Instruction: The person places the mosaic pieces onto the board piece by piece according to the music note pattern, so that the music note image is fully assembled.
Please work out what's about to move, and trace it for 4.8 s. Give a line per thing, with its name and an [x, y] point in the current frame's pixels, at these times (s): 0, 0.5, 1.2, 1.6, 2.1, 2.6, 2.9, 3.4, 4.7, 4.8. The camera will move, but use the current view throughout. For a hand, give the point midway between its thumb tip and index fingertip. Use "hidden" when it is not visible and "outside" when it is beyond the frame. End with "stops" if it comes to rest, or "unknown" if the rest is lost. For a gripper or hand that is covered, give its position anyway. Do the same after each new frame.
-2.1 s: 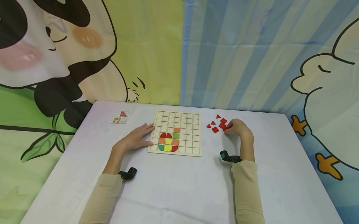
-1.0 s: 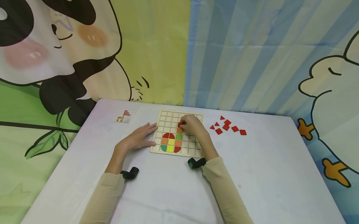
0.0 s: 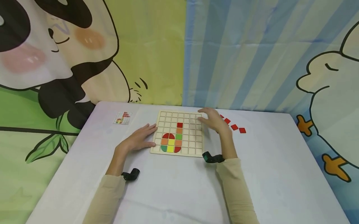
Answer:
red square tile: [234, 127] [234, 127] [234, 126] [234, 117] [209, 113] [189, 119] [186, 122] [186, 125] stops
right hand: [197, 116] [235, 125] [234, 128] [233, 119] [207, 114] [187, 120] [184, 124] [184, 126] [215, 116] [216, 118]

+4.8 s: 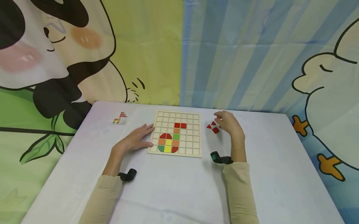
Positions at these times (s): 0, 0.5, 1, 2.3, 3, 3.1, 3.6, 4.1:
red square tile: [215, 130] [215, 130] [216, 128] [189, 125] stops
right hand: [213, 118] [213, 127] [214, 132] [188, 126] [202, 121] [212, 119] [226, 124] [222, 128]

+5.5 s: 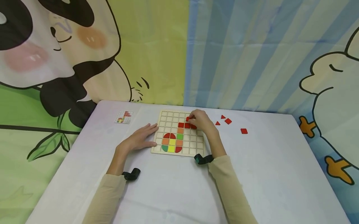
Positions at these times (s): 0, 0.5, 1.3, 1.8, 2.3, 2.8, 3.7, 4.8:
red square tile: [228, 121] [228, 121] [228, 121] [228, 121] [229, 121] [230, 117] [183, 116] [181, 120]
right hand: [186, 120] [186, 120] [188, 119] [223, 117] [228, 121] [228, 118] [180, 117] [179, 122]

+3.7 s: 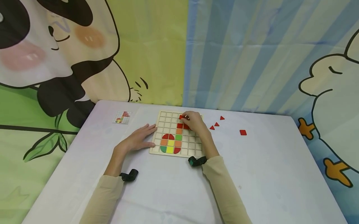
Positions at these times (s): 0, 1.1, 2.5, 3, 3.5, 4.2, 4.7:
red square tile: [243, 133] [243, 133] [244, 132] [231, 123] [191, 111] [181, 115] [181, 116]
right hand: [179, 118] [178, 122] [242, 133] [229, 124] [189, 111] [179, 115] [179, 118]

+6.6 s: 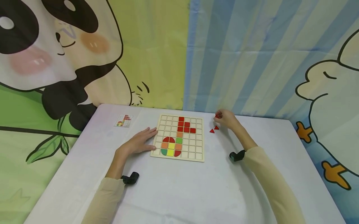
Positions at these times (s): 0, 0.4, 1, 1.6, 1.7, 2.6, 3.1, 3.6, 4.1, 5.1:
red triangle tile: [218, 115] [198, 116] [187, 116] [187, 118] stops
red triangle tile: [217, 128] [217, 128] [217, 128] [217, 128] [217, 128] [217, 128] [216, 128] [217, 127] [217, 128] [193, 123]
right hand: [214, 118] [194, 119] [183, 119] [183, 120] [184, 120] [203, 117] [214, 128] [214, 130] [215, 131] [189, 126]

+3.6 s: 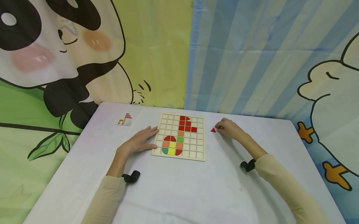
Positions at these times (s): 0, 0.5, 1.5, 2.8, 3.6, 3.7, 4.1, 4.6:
red triangle tile: [218, 127] [218, 127] [194, 122] stops
red triangle tile: [213, 130] [213, 130] [213, 130] [213, 130] [213, 130] [213, 130] [212, 127] [201, 129]
right hand: [215, 129] [216, 130] [191, 125] [201, 121] [212, 133] [211, 133] [208, 131] [197, 132]

